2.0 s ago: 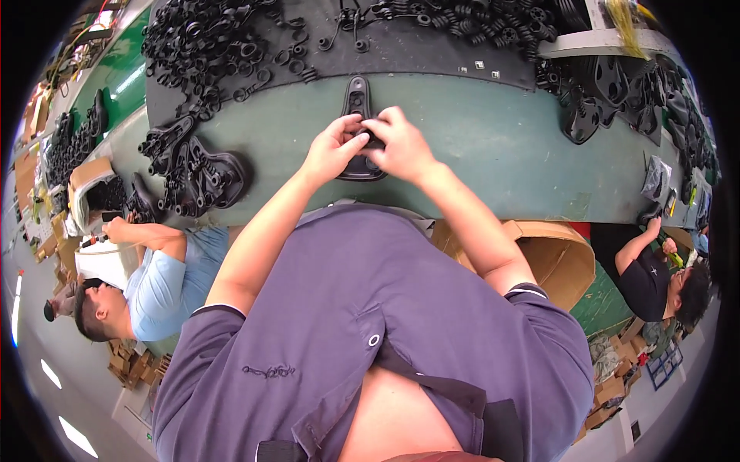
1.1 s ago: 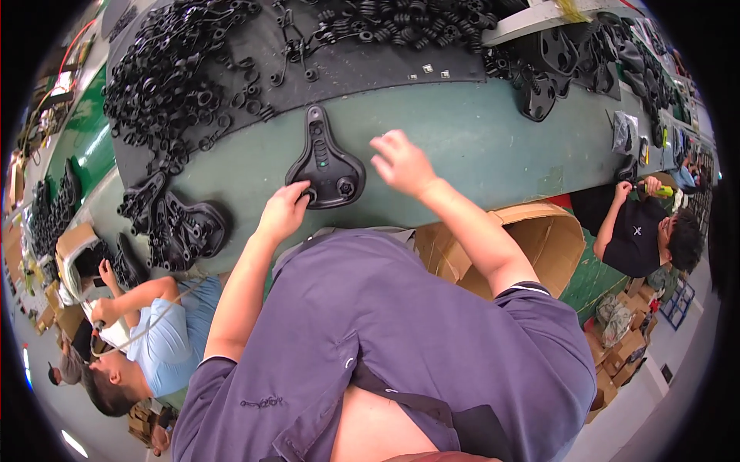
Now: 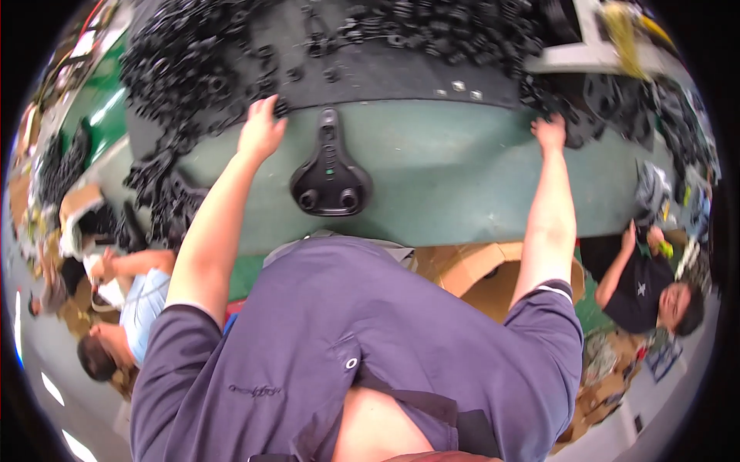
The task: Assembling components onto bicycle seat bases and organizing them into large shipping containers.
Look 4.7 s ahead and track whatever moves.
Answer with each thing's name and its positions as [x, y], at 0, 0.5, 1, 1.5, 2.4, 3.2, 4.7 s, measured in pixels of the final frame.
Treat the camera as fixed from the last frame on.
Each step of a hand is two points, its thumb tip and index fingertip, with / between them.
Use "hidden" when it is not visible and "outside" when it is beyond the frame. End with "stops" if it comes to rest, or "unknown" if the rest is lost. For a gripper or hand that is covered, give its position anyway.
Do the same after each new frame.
black bicycle seat base: [577, 125] [572, 148] [543, 172] [528, 198] [531, 174] hidden hidden
black seat rail with clamp: hidden hidden hidden [506, 155] [521, 146] [632, 138] [552, 116]
black rubber bumper: hidden [296, 112] [277, 106] [281, 92] hidden hidden [297, 206]
left hand: [281, 121]/[272, 96] [300, 120]/[288, 104] [283, 112]/[270, 95] [285, 96]/[281, 87] [301, 164]/[315, 160] [286, 193]/[299, 185] [285, 204]/[295, 196]
right hand: [536, 117]/[545, 112] [532, 127]/[537, 132] [526, 132]/[530, 142] [476, 181]/[480, 185] [523, 138]/[535, 136] [646, 175]/[656, 151] [555, 126]/[564, 111]

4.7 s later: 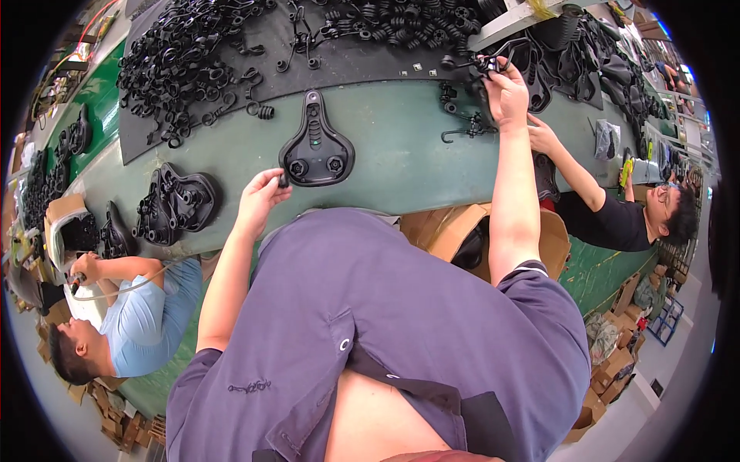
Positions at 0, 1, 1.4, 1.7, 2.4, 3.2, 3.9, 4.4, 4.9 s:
black seat rail with clamp: [486, 66] [313, 165] [305, 182] [286, 181] [265, 175] [264, 172] [308, 187] [305, 193] [338, 146]
black rubber bumper: [283, 179] [287, 186] [289, 189] [311, 165] [286, 173] [291, 169] hidden hidden hidden
left hand: [273, 177]/[281, 171] [279, 144]/[306, 148] [290, 170]/[309, 166] [270, 169]/[291, 154] [232, 153]/[252, 167] [224, 150]/[242, 165] [292, 150]/[294, 165] [301, 147]/[299, 165] [316, 117]/[319, 128]
right hand: [489, 71]/[493, 58] [317, 153]/[310, 142] [310, 185]/[298, 175] [303, 187]/[307, 162] [273, 194]/[282, 165] [278, 188]/[294, 164] [319, 220]/[333, 208] [310, 245]/[330, 224] [346, 156]/[351, 158]

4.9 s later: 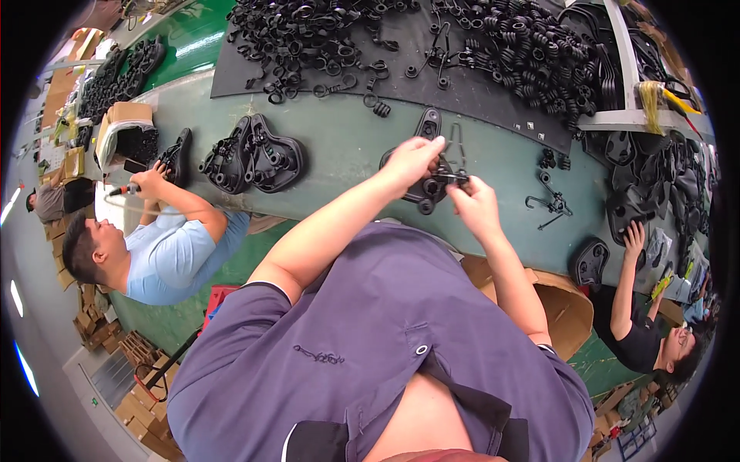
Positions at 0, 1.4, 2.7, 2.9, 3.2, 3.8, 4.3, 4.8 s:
black bicycle seat base with green dot: [421, 167] [421, 167] [426, 174] [413, 184] [350, 184] [290, 152] stops
black seat rail with clamp: [444, 173] [450, 137] [426, 160] [419, 176] [350, 177] [287, 144] stops
left hand: [437, 139]/[433, 150] [393, 185]/[403, 168] [407, 152]/[391, 147] [400, 173]/[390, 164] [334, 187]/[330, 183] [272, 160]/[273, 164] [286, 190]/[295, 193] [362, 221]/[356, 217]
right hand: [450, 187]/[452, 190] [443, 120]/[445, 138] [420, 166]/[449, 145] [428, 184]/[447, 171] [426, 218]/[435, 209] [446, 231]/[454, 224] [451, 231]/[456, 229] [492, 268]/[498, 260]

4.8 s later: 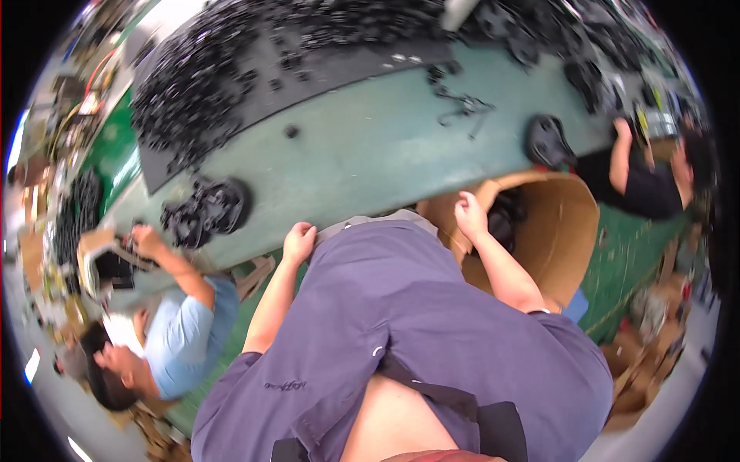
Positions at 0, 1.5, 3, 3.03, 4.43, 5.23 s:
bent black wire seat rail: [467, 110] [467, 110] [463, 55] [461, 52] hidden hidden
bunch of black bicycle saddles: hidden hidden hidden hidden [517, 249] [485, 229]
left hand: [312, 228]/[307, 227] [388, 68]/[382, 69] [435, 49]/[435, 45] [437, 46]/[436, 42] [507, 239]/[494, 229] [495, 207]/[475, 201]
right hand: [455, 203]/[457, 193] [439, 311]/[439, 311] [417, 326]/[415, 326] [417, 326]/[415, 326] [506, 274]/[505, 274] [498, 246]/[507, 247]

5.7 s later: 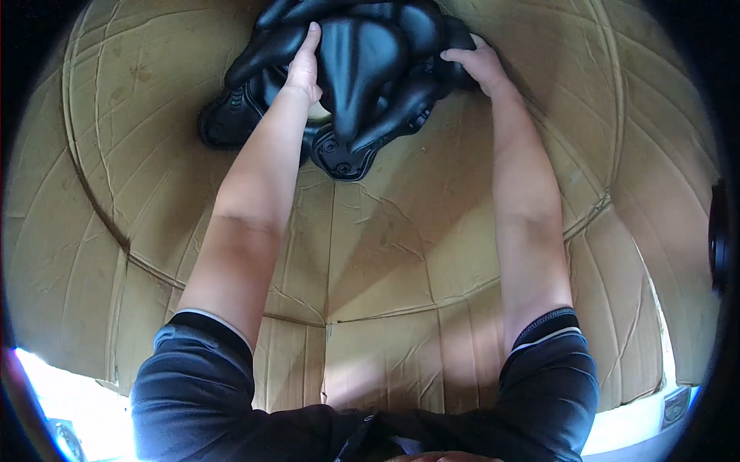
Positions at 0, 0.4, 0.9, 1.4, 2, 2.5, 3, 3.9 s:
bunch of black bicycle saddles: [372, 69] [344, 82] [347, 89] [347, 95] [288, 229] [48, 388] hidden hidden
left hand: [315, 26]/[320, 46] [268, 73]/[300, 76] [264, 80]/[299, 78] [276, 88]/[316, 80] [209, 193]/[247, 172] unknown
right hand: [442, 53]/[451, 37] [418, 36]/[408, 40] [402, 39]/[436, 33] [387, 66]/[391, 46] [296, 236]/[317, 167] unknown

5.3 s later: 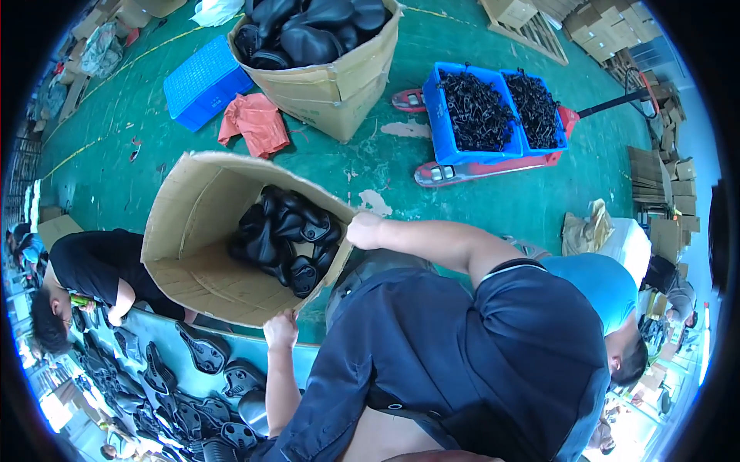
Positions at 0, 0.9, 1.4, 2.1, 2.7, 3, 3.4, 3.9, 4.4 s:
large cardboard box with a few saddles: [249, 237] [266, 178] [249, 175] [188, 119] [199, 134] stops
large cardboard box full of saddles: [321, 58] [321, 58] [321, 58] [321, 58] [319, 37] [316, 36] [328, 55] [331, 122] [298, 204]
left hand: [294, 315]/[290, 316] [270, 298]/[270, 295] [228, 262]/[227, 263] [223, 110]/[222, 112] [271, 79]/[276, 87] [268, 82]/[271, 87] [274, 111]/[279, 119] [351, 226]/[360, 231] [346, 302]/[353, 302]
right hand: [357, 242]/[361, 241] [345, 187]/[355, 171] [354, 176]/[364, 174] [393, 147]/[401, 152] [380, 57]/[379, 66] [384, 70]/[382, 77] [397, 104]/[399, 112] [428, 134]/[436, 143] [400, 183]/[413, 188]

